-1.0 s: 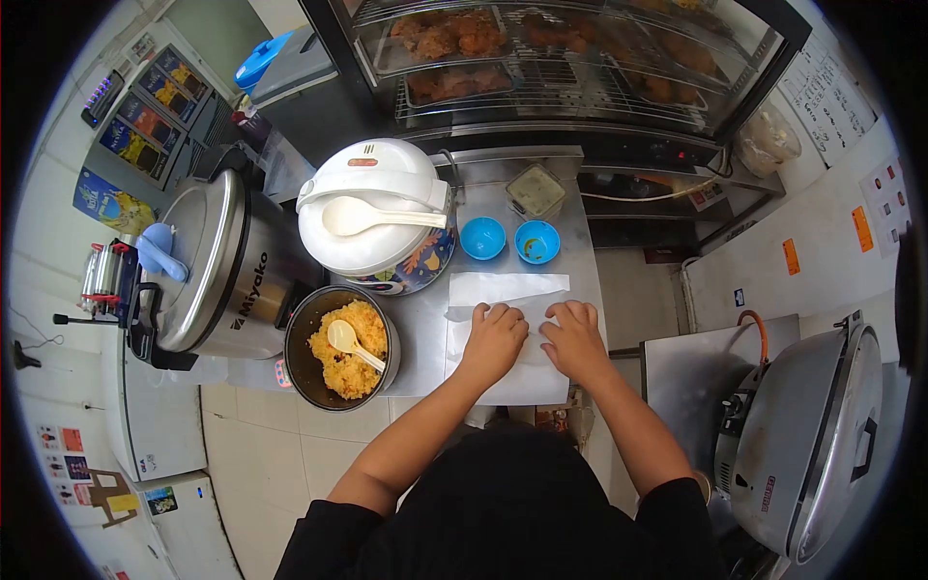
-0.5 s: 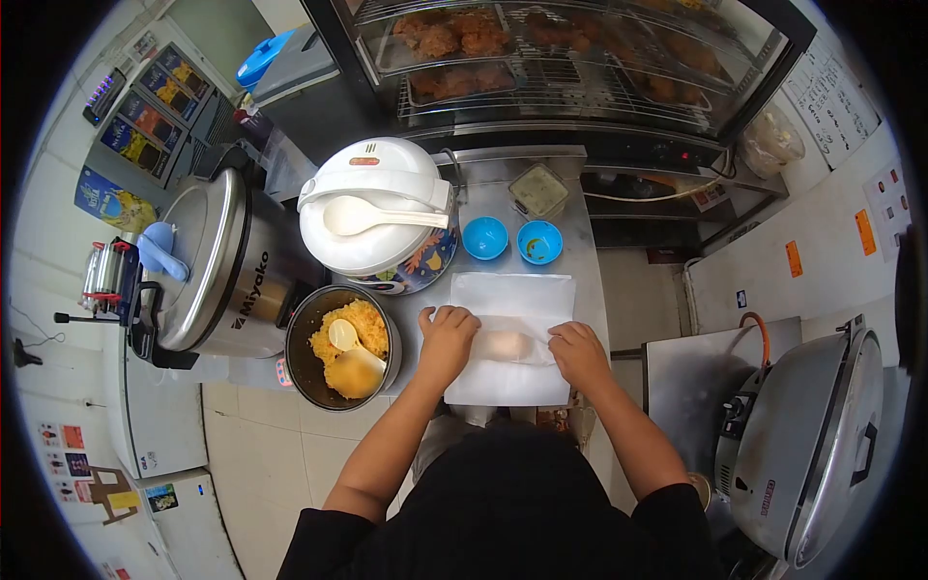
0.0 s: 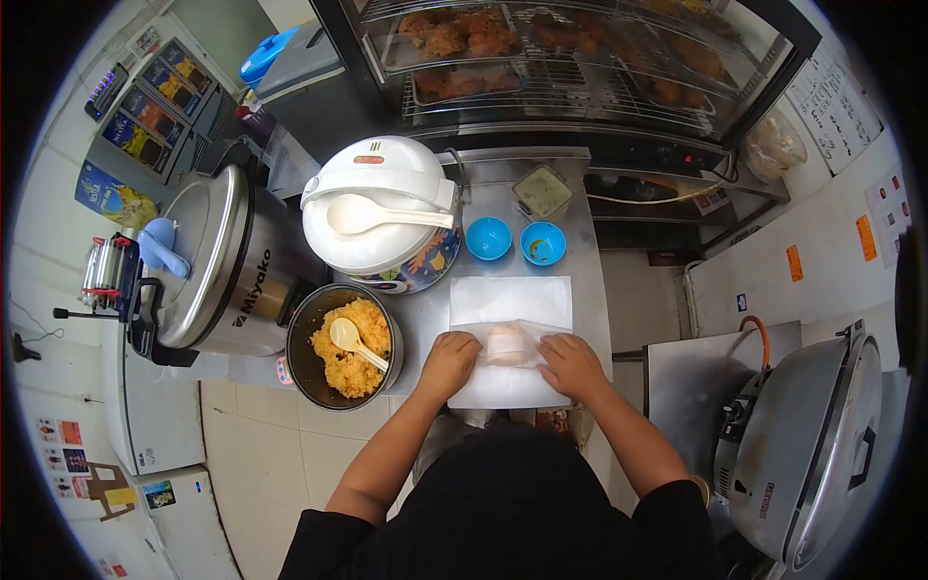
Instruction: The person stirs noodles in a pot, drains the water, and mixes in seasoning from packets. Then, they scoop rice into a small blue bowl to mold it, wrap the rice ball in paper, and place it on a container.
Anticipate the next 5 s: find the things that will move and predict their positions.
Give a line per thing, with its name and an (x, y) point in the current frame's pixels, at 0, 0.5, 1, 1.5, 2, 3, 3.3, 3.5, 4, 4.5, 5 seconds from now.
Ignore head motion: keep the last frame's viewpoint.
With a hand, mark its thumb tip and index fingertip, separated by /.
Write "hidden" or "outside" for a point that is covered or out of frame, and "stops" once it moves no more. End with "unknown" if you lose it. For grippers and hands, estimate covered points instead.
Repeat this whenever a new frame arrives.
paper-wrapped rice ball: (506, 344) (506, 344) (507, 345) (506, 345) (507, 344) (508, 348) (506, 350) (509, 350) (508, 364) (513, 372) (503, 393)
left hand: (476, 357)/(478, 350) (476, 364)/(480, 355) (484, 355)/(482, 349) (475, 357)/(477, 344) (481, 347)/(484, 335) (480, 349)/(478, 340) (479, 348)/(481, 340) (484, 348)/(483, 344) (478, 350)/(490, 326) (486, 371)/(501, 356) (457, 373)/(502, 365)
right hand: (544, 367)/(542, 348) (541, 360)/(540, 354) (535, 355)/(536, 352) (541, 348)/(539, 338) (540, 345)/(538, 342) (536, 348)/(538, 340) (533, 352)/(536, 346) (532, 353)/(538, 346) (539, 372)/(552, 362) (549, 384)/(558, 374) (554, 390)/(550, 378)

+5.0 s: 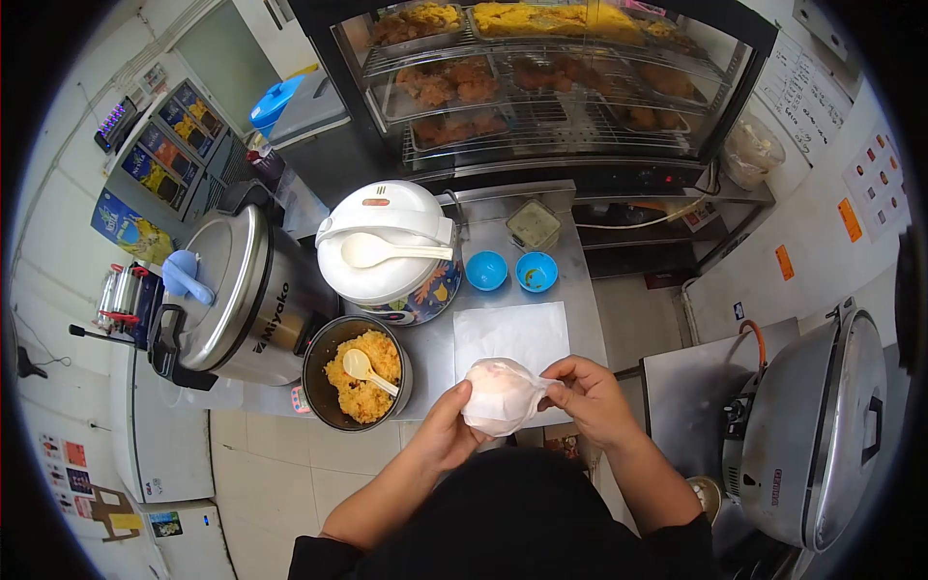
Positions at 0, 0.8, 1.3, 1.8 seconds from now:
paper-wrapped rice ball: (502, 396) (507, 398) (497, 393) (400, 372)
left hand: (460, 379)/(500, 374) (482, 384)/(500, 374) (471, 380)/(478, 369) (362, 369)/(367, 353)
right hand: (547, 389)/(543, 380) (521, 396)/(510, 382) (505, 386)/(500, 376) (403, 360)/(412, 344)

